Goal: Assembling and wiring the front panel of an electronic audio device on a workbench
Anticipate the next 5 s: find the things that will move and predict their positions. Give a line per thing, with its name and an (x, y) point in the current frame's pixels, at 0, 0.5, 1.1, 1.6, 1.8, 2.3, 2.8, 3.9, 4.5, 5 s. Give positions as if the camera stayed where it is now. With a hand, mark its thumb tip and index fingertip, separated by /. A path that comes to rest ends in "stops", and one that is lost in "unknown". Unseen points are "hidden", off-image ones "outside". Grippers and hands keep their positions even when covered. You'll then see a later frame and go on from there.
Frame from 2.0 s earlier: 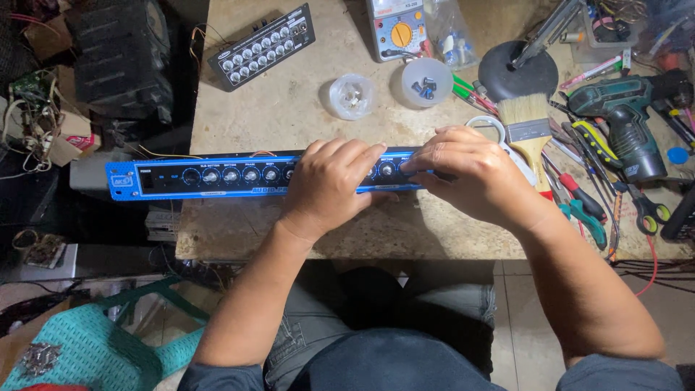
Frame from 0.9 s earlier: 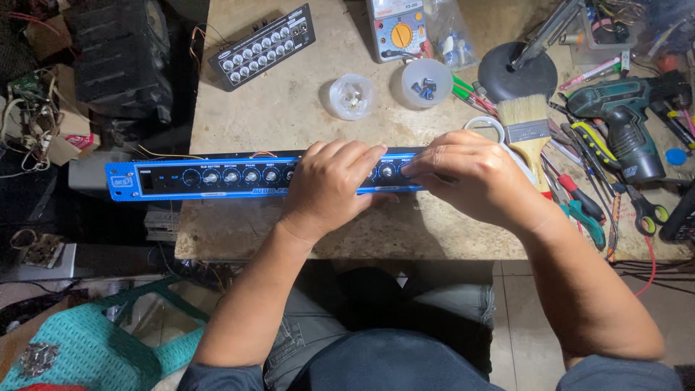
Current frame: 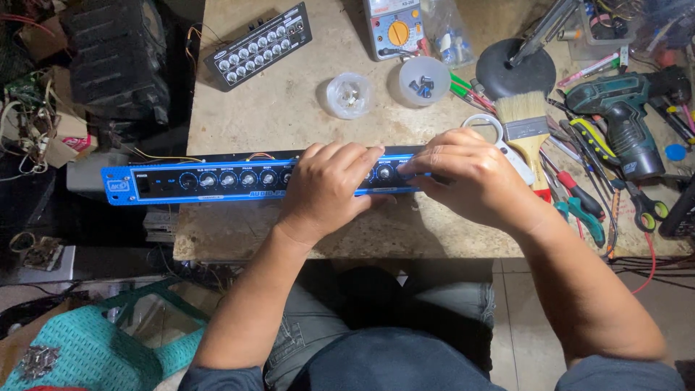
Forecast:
blue-fronted audio processor chassis: (293, 176) (291, 181) (291, 182) (291, 181) (292, 188) (308, 201) (304, 202) (302, 207) (302, 207) (310, 204)
small black and blue knob: (403, 171) (410, 179) (406, 179) (408, 194) (408, 194) (408, 194) (398, 234) (401, 242) stops
left hand: (388, 197)/(379, 149) (383, 205)/(382, 154) (386, 203)/(380, 153) (388, 208)/(381, 158) (394, 218)/(381, 175) (378, 220)/(389, 211) (382, 248)/(381, 220) (323, 306)/(323, 291) (351, 286)/(349, 281) (362, 241)/(356, 227)
right hand: (414, 175)/(409, 170) (407, 182)/(392, 155) (403, 185)/(395, 154) (424, 127)/(418, 107) (457, 98)/(463, 98) (478, 174)/(479, 190) (397, 240)/(396, 244) (451, 113)/(445, 109) (431, 79)/(437, 77) (487, 128)/(487, 140)

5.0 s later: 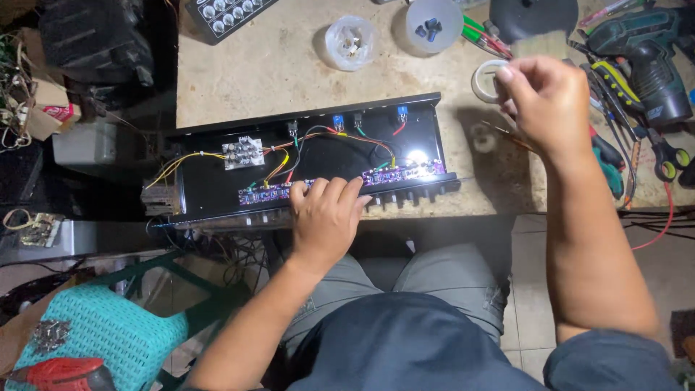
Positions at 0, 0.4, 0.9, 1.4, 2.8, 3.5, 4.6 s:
blue-fronted audio processor chassis: (311, 163) (308, 160) (301, 145) (294, 139) stops
small black and blue knob: hidden (502, 168) (453, 139) (394, 135) stops
left hand: (367, 198)/(360, 184) (365, 188)/(363, 178) (360, 131)/(361, 140) (357, 119)/(360, 122) (339, 152)/(356, 104) (342, 158)/(356, 107) (341, 162)/(353, 113)
right hand: (502, 68)/(501, 82) (505, 167)/(506, 155) (453, 148)/(454, 131) (397, 141)/(399, 140) (404, 136)/(406, 128) (413, 122)/(406, 101) (402, 132)/(383, 106)

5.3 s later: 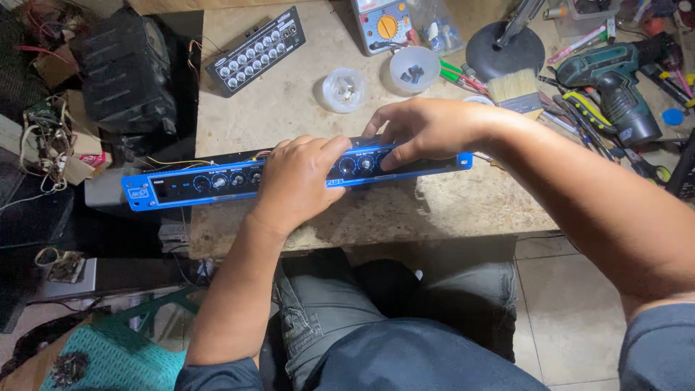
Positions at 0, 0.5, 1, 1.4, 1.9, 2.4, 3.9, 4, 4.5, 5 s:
blue-fronted audio processor chassis: (299, 175) (297, 174) (301, 186) (318, 195) (319, 196) (318, 199) (324, 178) (323, 179) (320, 187) (323, 195)
small black and blue knob: (386, 162) (385, 163) (386, 189) (386, 189) (398, 233) (399, 232) (372, 179) stops
small black and blue knob: hidden hidden hidden hidden hidden hidden hidden (428, 57) (438, 160) (355, 194)
left hand: (337, 186)/(347, 147) (336, 184)/(345, 152) (340, 206)/(352, 169) (361, 236)/(365, 215) (364, 234)/(371, 220) (366, 234)/(373, 219) (284, 240)/(281, 227) (285, 245)/(278, 231) (260, 248)/(278, 235) (231, 250)/(240, 205)
right hand: (386, 166)/(369, 140) (385, 171)/(372, 146) (398, 190)/(390, 135) (402, 248)/(391, 246) (399, 234)/(389, 238) (401, 233)/(391, 240) (418, 70)/(425, 62) (430, 68)/(435, 58) (442, 161)/(438, 157) (364, 197)/(353, 186)

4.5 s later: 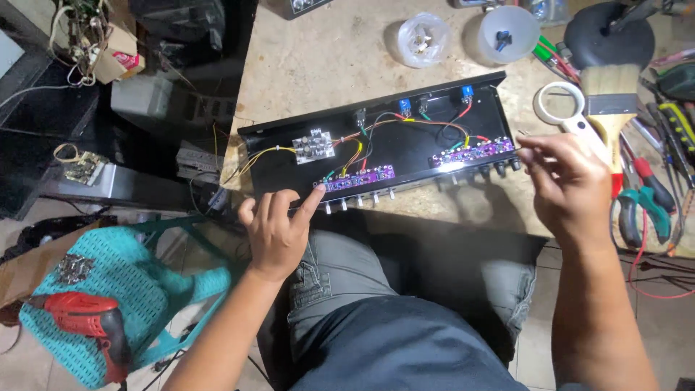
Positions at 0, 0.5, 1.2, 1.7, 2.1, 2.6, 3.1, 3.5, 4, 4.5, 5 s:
small black and blue knob: (519, 148) (431, 165) (375, 139) (375, 141) (373, 139) (393, 134) (372, 143) (371, 147) (369, 148) (372, 148) (375, 155)
left hand: (299, 197)/(323, 188) (277, 193)/(297, 147) (347, 164)/(342, 129) (321, 154)/(310, 123) (334, 185)/(323, 109) (320, 162)/(332, 131) (325, 171)/(331, 133) (329, 174)/(330, 139) (327, 176)/(330, 140) (325, 173)/(332, 138) (308, 167)/(329, 143)
right hand: (523, 150)/(520, 144) (439, 169)/(429, 154) (386, 140)/(386, 137) (390, 142)/(387, 136) (386, 139)/(386, 132) (402, 139)/(395, 124) (384, 152)/(377, 148) (386, 156)/(376, 152) (384, 159)/(372, 150) (384, 159)/(377, 152) (387, 162)/(380, 113)

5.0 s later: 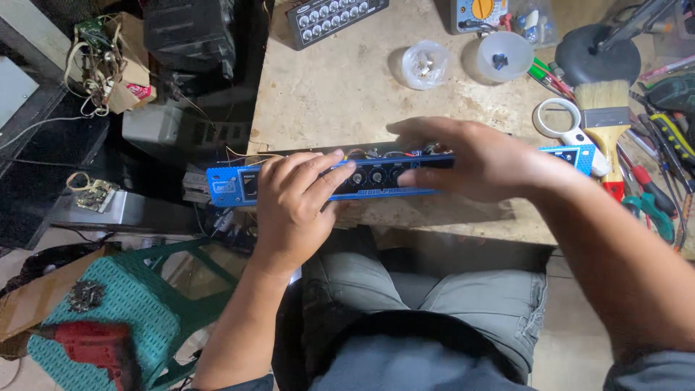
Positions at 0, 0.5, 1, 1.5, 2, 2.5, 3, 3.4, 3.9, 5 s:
small black and blue knob: hidden hidden hidden hidden hidden hidden hidden (524, 22) (417, 149) (373, 165)
left hand: (329, 189)/(352, 166) (334, 189)/(351, 168) (350, 197)/(352, 170) (342, 198)/(355, 168) (359, 194)/(360, 170) (353, 193)/(357, 156) (354, 191)/(354, 151) (357, 186)/(353, 153) (354, 185)/(353, 150) (350, 193)/(352, 155)
right hand: (407, 182)/(397, 136) (404, 185)/(375, 144) (399, 190)/(381, 162) (420, 169)/(397, 126) (515, 55)/(509, 58) (500, 64)/(501, 61) (500, 65)/(500, 62) (527, 31)/(514, 17) (411, 166)/(419, 142) (380, 182)/(374, 161)

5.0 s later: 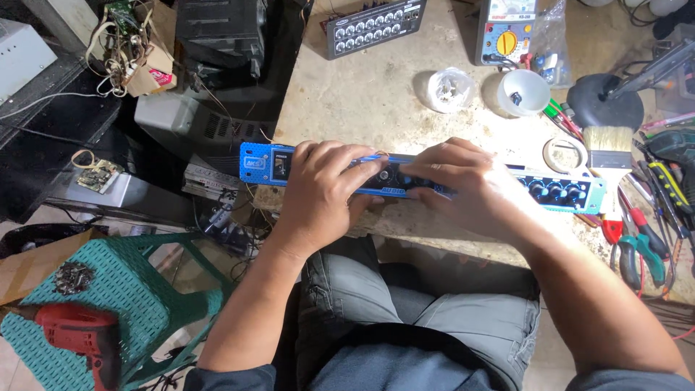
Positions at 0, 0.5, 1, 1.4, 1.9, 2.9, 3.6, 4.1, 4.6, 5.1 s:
blue-fronted audio processor chassis: (418, 178) (418, 180) (418, 181) (416, 182) (417, 182) (416, 189) (416, 188) (426, 191) (428, 188) (431, 186)
small black and blue knob: (404, 176) (404, 179) (403, 179) (404, 180) (404, 182) (405, 189) (408, 187) (407, 194) stops
left hand: (374, 201)/(383, 164) (371, 200)/(383, 165) (373, 202)/(383, 169) (372, 202)/(384, 169) (376, 206)/(387, 171) (377, 208)/(384, 176) (378, 208)/(387, 173) (381, 206)/(388, 175) (382, 205)/(388, 175) (388, 202)/(395, 174)
right hand: (409, 192)/(406, 172) (408, 188)/(407, 177) (410, 188)/(409, 179) (411, 189)/(409, 180) (414, 197)/(410, 181) (408, 197)/(387, 160) (414, 193)/(399, 154) (581, 95)/(586, 92) (571, 97)/(577, 98) (534, 98)/(523, 91)

